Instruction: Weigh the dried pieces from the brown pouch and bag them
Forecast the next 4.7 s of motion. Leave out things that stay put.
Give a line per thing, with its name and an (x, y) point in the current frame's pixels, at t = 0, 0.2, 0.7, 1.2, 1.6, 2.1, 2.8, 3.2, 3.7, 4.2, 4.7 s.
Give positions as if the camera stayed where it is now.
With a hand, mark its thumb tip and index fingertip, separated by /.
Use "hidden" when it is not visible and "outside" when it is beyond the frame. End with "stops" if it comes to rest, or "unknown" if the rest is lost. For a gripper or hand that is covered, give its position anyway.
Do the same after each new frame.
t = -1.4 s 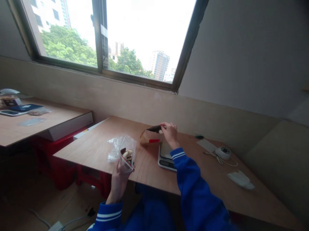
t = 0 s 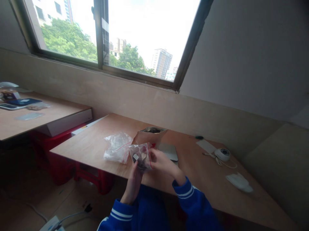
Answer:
pale dried slice: (150, 153) (153, 150) (156, 128) hidden hidden hidden hidden hidden hidden hidden hidden
dark dried strip: hidden hidden hidden hidden hidden hidden (155, 157) (157, 146) (151, 129) hidden hidden
left hand: (138, 159)/(143, 152) (135, 158)/(139, 151) (133, 159)/(134, 153) (132, 159)/(137, 153) (138, 162)/(142, 153) (139, 162)/(143, 156) (135, 158)/(143, 153) (132, 158)/(136, 150) stops
right hand: (146, 163)/(143, 155) (154, 154)/(153, 145) (150, 129)/(153, 123) (152, 132)/(149, 130) (154, 151)/(151, 150) (143, 164)/(140, 153) (153, 156)/(152, 153) (160, 144)/(160, 141) (155, 128)/(151, 127) (164, 130)/(156, 132) (166, 130)/(157, 132)

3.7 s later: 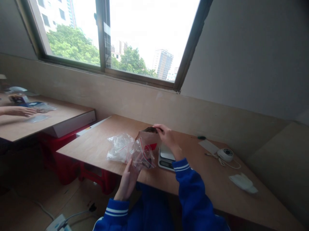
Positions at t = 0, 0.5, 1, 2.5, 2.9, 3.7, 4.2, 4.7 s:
small brown dried piece: hidden hidden hidden hidden (150, 164) (161, 139) hidden hidden
left hand: (132, 158)/(135, 150) (133, 158)/(136, 150) (133, 159)/(136, 151) (139, 161)/(138, 150) (138, 161)/(138, 151) (138, 161)/(141, 150) (137, 160)/(140, 150) (135, 159)/(137, 149)
right hand: (157, 128)/(152, 128) (165, 131)/(158, 132) (167, 130)/(159, 132) (164, 145)/(159, 145) (154, 165)/(146, 162) (164, 141)/(161, 134) (157, 139)/(149, 134) (156, 135)/(154, 132)

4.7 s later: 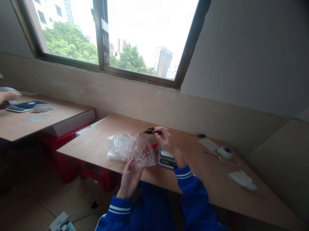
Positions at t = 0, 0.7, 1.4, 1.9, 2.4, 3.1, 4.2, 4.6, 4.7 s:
brown paper pouch: (149, 139) (149, 137) (147, 133) (149, 133) (150, 132) (150, 132) (149, 132) (148, 135) (150, 135)
clear zip bag with red seal: (143, 153) (141, 152) (139, 151) (141, 151) (145, 152) (124, 151) (121, 145) stops
left hand: (135, 158)/(137, 148) (134, 158)/(136, 148) (130, 156)/(133, 145) (130, 153)/(132, 145) (141, 156)/(134, 146) (120, 154)/(119, 152) (124, 152)/(125, 145) stops
right hand: (156, 134)/(154, 131) (159, 129)/(155, 128) (153, 122)/(149, 127) (155, 123)/(154, 124) (157, 140)/(156, 133) (153, 136)/(160, 126) (148, 137)/(148, 130) (148, 146)/(150, 140) (161, 149)/(161, 144)

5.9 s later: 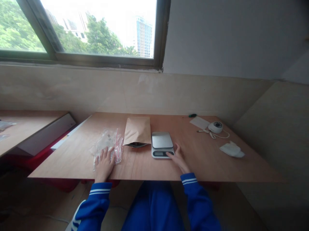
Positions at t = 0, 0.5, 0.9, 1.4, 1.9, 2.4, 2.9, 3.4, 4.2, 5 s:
bunch of dark and orange dried pieces: hidden hidden hidden hidden hidden hidden hidden hidden (139, 148) (163, 138)
left hand: (113, 156)/(113, 149) (113, 156)/(113, 150) (113, 156)/(113, 150) (111, 152)/(114, 149) (152, 154)/(151, 152) (147, 154)/(147, 151) (132, 143)/(134, 138) (134, 140)/(136, 137) (135, 142)/(137, 140) (134, 152)/(134, 144)
right hand: (168, 153)/(175, 144) (179, 152)/(179, 149) (177, 152)/(176, 150) (178, 152)/(176, 150) (178, 153)/(176, 149) (178, 152)/(176, 149) (162, 158)/(157, 153) (138, 147)/(135, 140) (142, 154)/(139, 146) (165, 136)/(164, 133)

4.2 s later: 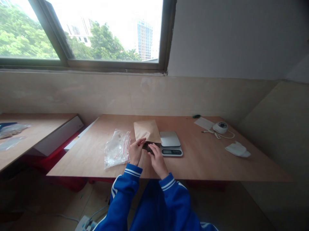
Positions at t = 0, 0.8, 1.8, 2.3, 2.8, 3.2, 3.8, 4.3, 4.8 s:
bunch of dark and orange dried pieces: (148, 147) (170, 138) stops
left hand: (144, 142)/(145, 140) (142, 151)/(142, 144) (142, 151)/(142, 144) (141, 151)/(142, 144) (142, 148)/(144, 143) stops
right hand: (151, 153)/(148, 145) (171, 136)/(170, 133) (177, 137)/(175, 135) (172, 136)/(172, 132) (147, 155)/(146, 148) (147, 153)/(147, 147) (148, 155)/(148, 150) (149, 154)/(147, 148) (150, 154)/(151, 146)

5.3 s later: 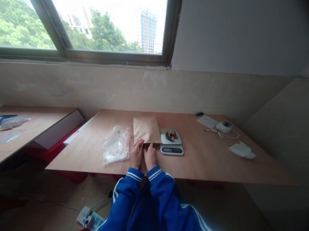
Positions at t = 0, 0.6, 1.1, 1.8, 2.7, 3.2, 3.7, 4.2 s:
right hand: (146, 148)/(149, 145) (166, 146)/(168, 143) (152, 157)/(147, 153) (141, 151)/(142, 145) (145, 152)/(145, 147) (144, 152)/(143, 146) (147, 151)/(145, 147) (148, 151)/(145, 148)

